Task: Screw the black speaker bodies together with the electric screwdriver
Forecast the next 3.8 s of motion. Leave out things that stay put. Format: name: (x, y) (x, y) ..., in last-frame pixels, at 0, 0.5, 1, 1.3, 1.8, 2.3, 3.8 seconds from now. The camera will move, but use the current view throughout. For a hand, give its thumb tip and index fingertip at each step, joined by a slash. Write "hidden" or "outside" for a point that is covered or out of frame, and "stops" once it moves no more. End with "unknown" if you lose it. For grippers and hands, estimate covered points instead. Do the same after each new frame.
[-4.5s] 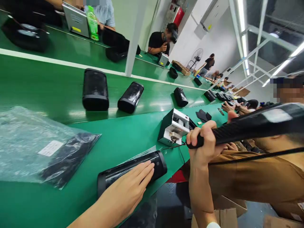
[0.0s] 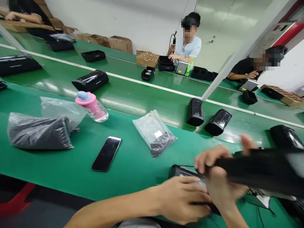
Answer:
black electric screwdriver: (261, 171) outside outside outside outside outside outside
black speaker body: (192, 179) (192, 179) (208, 191) (206, 181) stops
left hand: (189, 204)/(194, 200) (124, 160)/(126, 149) (190, 201)/(208, 175) (186, 180)/(200, 172) (187, 184)/(201, 175) (189, 186)/(202, 175) (191, 198)/(204, 180)

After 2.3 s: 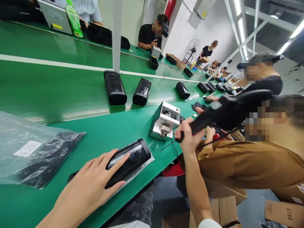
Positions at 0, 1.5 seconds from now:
black electric screwdriver: (209, 117) (183, 153)
left hand: (118, 174)/(128, 154) (124, 183)/(131, 157)
right hand: (184, 119)/(195, 113) (155, 156)/(161, 162)

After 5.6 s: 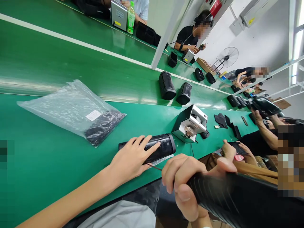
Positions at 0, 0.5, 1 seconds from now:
black electric screwdriver: (242, 198) (283, 193) outside

